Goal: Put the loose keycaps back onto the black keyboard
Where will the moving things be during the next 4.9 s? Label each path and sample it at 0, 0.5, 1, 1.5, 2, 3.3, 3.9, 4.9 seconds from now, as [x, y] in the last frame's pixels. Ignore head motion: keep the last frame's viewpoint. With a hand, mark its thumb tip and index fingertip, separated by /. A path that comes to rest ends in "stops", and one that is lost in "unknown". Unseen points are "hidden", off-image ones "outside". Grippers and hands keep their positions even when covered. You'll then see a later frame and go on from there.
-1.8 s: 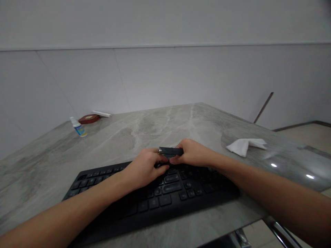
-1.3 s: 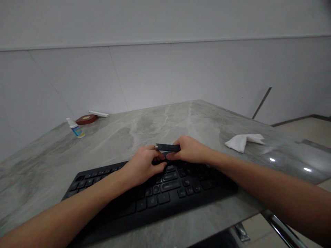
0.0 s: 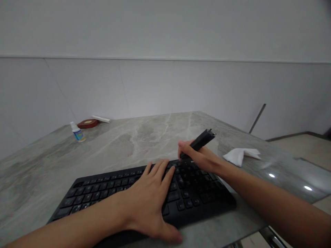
black stick-shaped keycap puller: [198, 144] [200, 151] [215, 166] [207, 213] [206, 162] [172, 150] [173, 151] [177, 148]
small black keycap: hidden hidden hidden hidden hidden [158, 151] [157, 149] [166, 156]
left hand: [179, 243]/[175, 169] [179, 239]/[183, 177] [178, 238]/[182, 178] [178, 195]/[184, 185] [186, 186]/[190, 188] [159, 154]/[162, 145] [157, 151]/[159, 145] [167, 163]/[169, 150]
right hand: [176, 142]/[181, 161] [178, 159]/[186, 168] [183, 173]/[188, 177] [184, 190]/[193, 194] [181, 163]/[196, 174] [174, 155]/[173, 153] [176, 153]/[177, 154] [183, 151]/[183, 149]

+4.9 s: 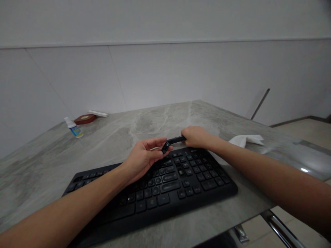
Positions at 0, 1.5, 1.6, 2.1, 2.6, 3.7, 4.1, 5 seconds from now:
black stick-shaped keycap puller: [177, 139] [184, 142] [182, 143] [178, 148] [175, 152] [175, 147] [174, 151] [190, 132]
left hand: [166, 154]/[168, 141] [180, 161]/[177, 167] [181, 162]/[177, 167] [178, 164]/[180, 166] [170, 175]/[185, 177] [168, 165]/[183, 170] [167, 171]/[183, 174] [182, 197]/[203, 182]
right hand: [183, 142]/[184, 140] [186, 161]/[186, 162] [185, 165]/[184, 164] [186, 166]/[186, 166] [183, 166]/[183, 166] [184, 164]/[189, 165] [182, 165]/[185, 167] [185, 149]/[202, 147]

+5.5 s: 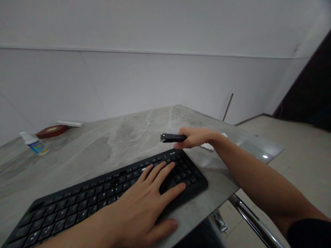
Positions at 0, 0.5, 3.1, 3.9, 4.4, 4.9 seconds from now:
black stick-shaped keycap puller: [174, 138] [177, 154] [179, 145] [176, 121] [174, 134] [174, 134]
left hand: [172, 224]/[187, 186] [171, 223]/[187, 183] outside outside/[53, 242] outside/[50, 234] outside/[65, 219]
right hand: [175, 148]/[189, 147] [187, 163]/[195, 157] [166, 155]/[184, 151] [173, 126]/[180, 132] [177, 135]/[180, 130] [165, 145]/[168, 145]

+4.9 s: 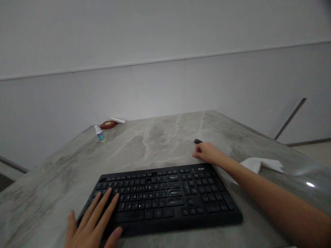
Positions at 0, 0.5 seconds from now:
left hand: [113, 223]/[117, 197] [149, 204]/[144, 177]
right hand: [193, 155]/[196, 156] [184, 161]/[184, 160]

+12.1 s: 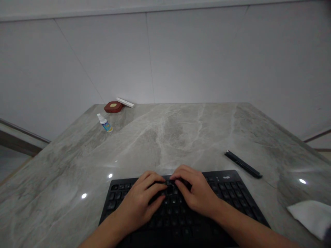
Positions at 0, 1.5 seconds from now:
left hand: [162, 194]/[169, 189] [163, 196]/[170, 198]
right hand: [177, 180]/[171, 182] [171, 194]/[167, 198]

